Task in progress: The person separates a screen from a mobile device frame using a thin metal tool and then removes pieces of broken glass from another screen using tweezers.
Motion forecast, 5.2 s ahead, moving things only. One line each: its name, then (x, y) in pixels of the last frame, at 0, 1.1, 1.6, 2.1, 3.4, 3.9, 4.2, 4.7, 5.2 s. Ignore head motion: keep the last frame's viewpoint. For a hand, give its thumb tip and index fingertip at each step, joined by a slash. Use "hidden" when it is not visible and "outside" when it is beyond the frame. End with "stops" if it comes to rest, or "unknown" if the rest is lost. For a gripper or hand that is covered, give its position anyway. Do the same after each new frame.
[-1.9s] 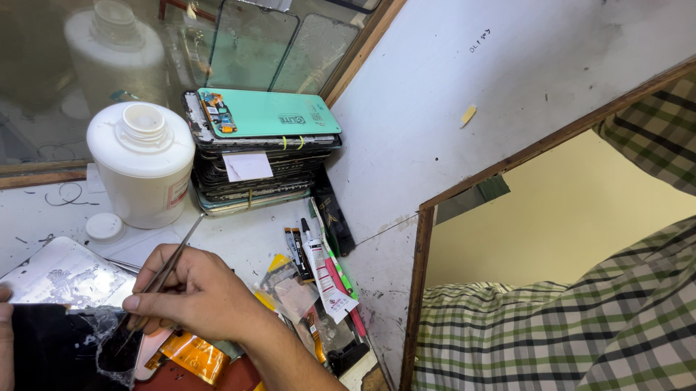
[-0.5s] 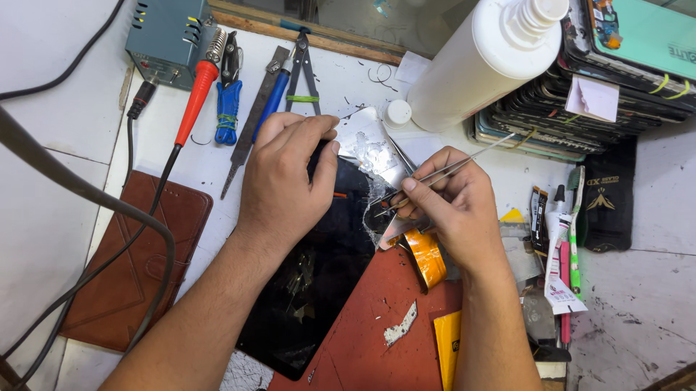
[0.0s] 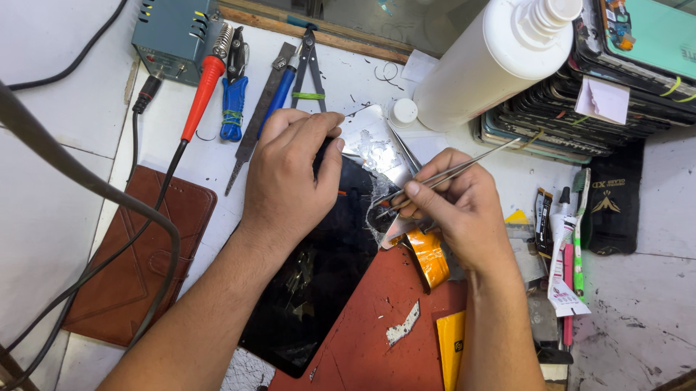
metal tweezers: (444, 175) (468, 173) (456, 178) (451, 179) (449, 183) (438, 181) stops
cracked black screen with orange flex cable: (308, 264) (313, 264) (317, 261) (315, 259) (330, 231) (324, 242) (311, 256) (307, 258) (306, 259)
left hand: (337, 143)/(339, 123) (353, 142)/(348, 140) (351, 137)/(349, 130) (353, 145)/(349, 143) (348, 137)/(345, 136) (343, 139)/(339, 137) (340, 138)/(338, 132) (339, 141)/(335, 137) (339, 142)/(336, 139)
right hand: (409, 188)/(417, 184) (435, 173)/(447, 166) (417, 187)/(427, 178) (405, 190)/(420, 183) (413, 193)/(424, 193) (401, 194)/(414, 190) (393, 191)/(405, 183) stops

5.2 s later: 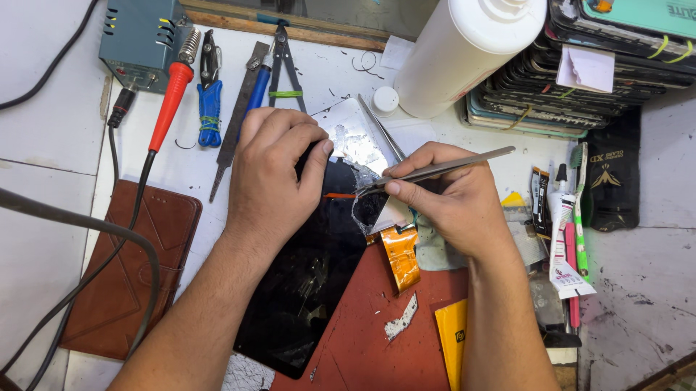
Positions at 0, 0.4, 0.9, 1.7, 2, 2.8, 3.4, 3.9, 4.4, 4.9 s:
metal tweezers: (435, 171) (433, 170) (434, 170) (433, 170) (444, 164) (449, 165) (445, 169) (441, 171) stops
left hand: (326, 144)/(323, 142) (326, 145)/(322, 141) (326, 145)/(322, 141) (325, 145)/(321, 141) (332, 147)/(326, 141) (352, 158)/(340, 158) (334, 143)/(343, 128) (336, 135)/(328, 147) (344, 138)/(337, 149) (343, 145)/(312, 106)
right hand: (389, 189)/(396, 178) (390, 192)/(395, 182) (389, 187)/(396, 178) (388, 191)/(395, 181) (395, 180)/(403, 173) (401, 178)/(410, 169) (397, 187)/(406, 180) (394, 189)/(406, 181) (391, 194)/(399, 181) (389, 192)/(399, 179)

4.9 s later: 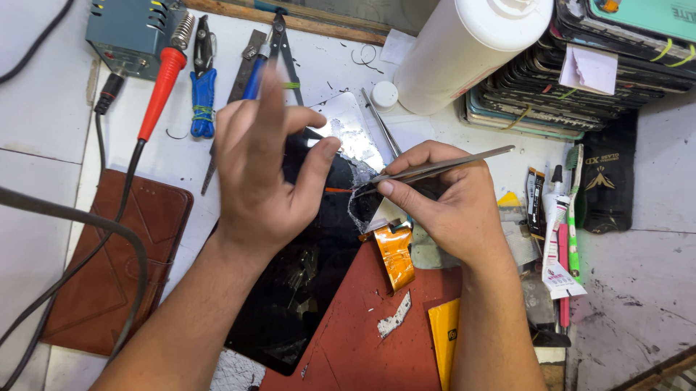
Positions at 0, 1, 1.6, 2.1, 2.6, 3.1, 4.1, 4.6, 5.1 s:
metal tweezers: (433, 169) (433, 168) (439, 169) (435, 169) (427, 179) (429, 180) (459, 164) (449, 164) (443, 171)
cracked black screen with orange flex cable: (298, 262) (298, 262) (294, 264) (285, 270) (278, 274) stops
left hand: (335, 140)/(301, 98) (331, 132)/(305, 71) (358, 168)/(343, 116) (337, 156)/(323, 167) (322, 144)/(304, 99) (318, 145)/(307, 107) (329, 151)/(319, 157) (317, 144)/(317, 110) (314, 135)/(316, 118)
right hand: (383, 190)/(393, 176) (386, 189)/(394, 178) (388, 186)/(397, 175) (403, 173)/(414, 164) (381, 200)/(390, 191) (382, 201)/(390, 195) (401, 165)/(413, 156) (397, 167)/(407, 161) (391, 175)/(400, 173)

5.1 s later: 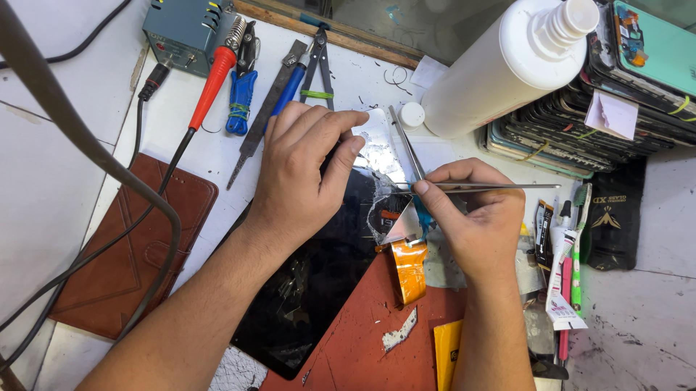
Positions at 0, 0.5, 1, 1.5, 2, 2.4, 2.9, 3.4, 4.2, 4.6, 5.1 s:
left hand: (358, 137)/(362, 121) (361, 144)/(365, 127) (363, 152)/(366, 127) (365, 154)/(367, 129) (348, 139)/(339, 119) (351, 139)/(341, 127) (351, 140)/(344, 132) (358, 143)/(344, 135) stops

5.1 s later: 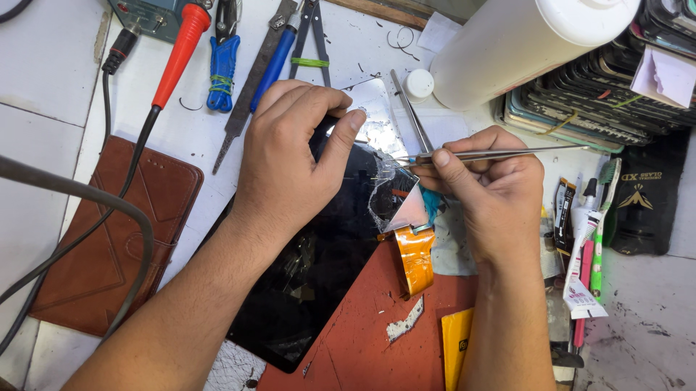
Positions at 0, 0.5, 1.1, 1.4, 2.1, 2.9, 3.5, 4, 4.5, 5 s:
right hand: (439, 154)/(446, 153) (440, 155)/(447, 153) (437, 155)/(444, 154) (439, 155)/(445, 154) (436, 157)/(443, 149) (437, 155)/(441, 148) (432, 164)/(440, 150) (422, 172)/(433, 161) (430, 156)/(441, 142) (424, 162)/(434, 149)

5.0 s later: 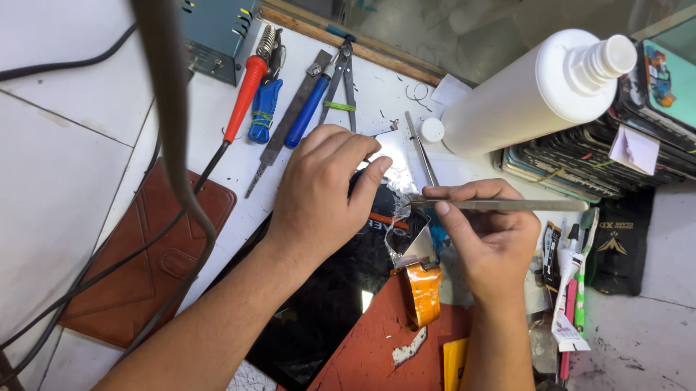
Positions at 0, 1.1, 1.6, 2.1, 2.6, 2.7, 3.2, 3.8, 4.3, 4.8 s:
metal tweezers: (497, 204) (500, 193) (499, 192) (496, 190) (497, 190) (497, 190) (499, 190) (502, 196) (500, 204) (502, 203)
cracked black screen with orange flex cable: (324, 285) (331, 281) (328, 280) (328, 279) (328, 279) (328, 279) (331, 279) (335, 278) stops
left hand: (383, 159)/(373, 149) (393, 161)/(383, 157) (391, 161)/(381, 158) (391, 161)/(381, 157) (392, 163)/(382, 158) (392, 163)/(382, 158) (401, 181)/(408, 171) (402, 194)/(432, 141) (403, 188)/(433, 141) (404, 188)/(435, 143)
right hand: (441, 205)/(452, 195) (459, 197)/(480, 182) (459, 194)/(482, 181) (451, 194)/(473, 182) (454, 192)/(478, 179) (456, 190)/(480, 177) (457, 186)/(485, 174) (458, 196)/(487, 183) (451, 209)/(481, 194) (457, 208)/(485, 192)

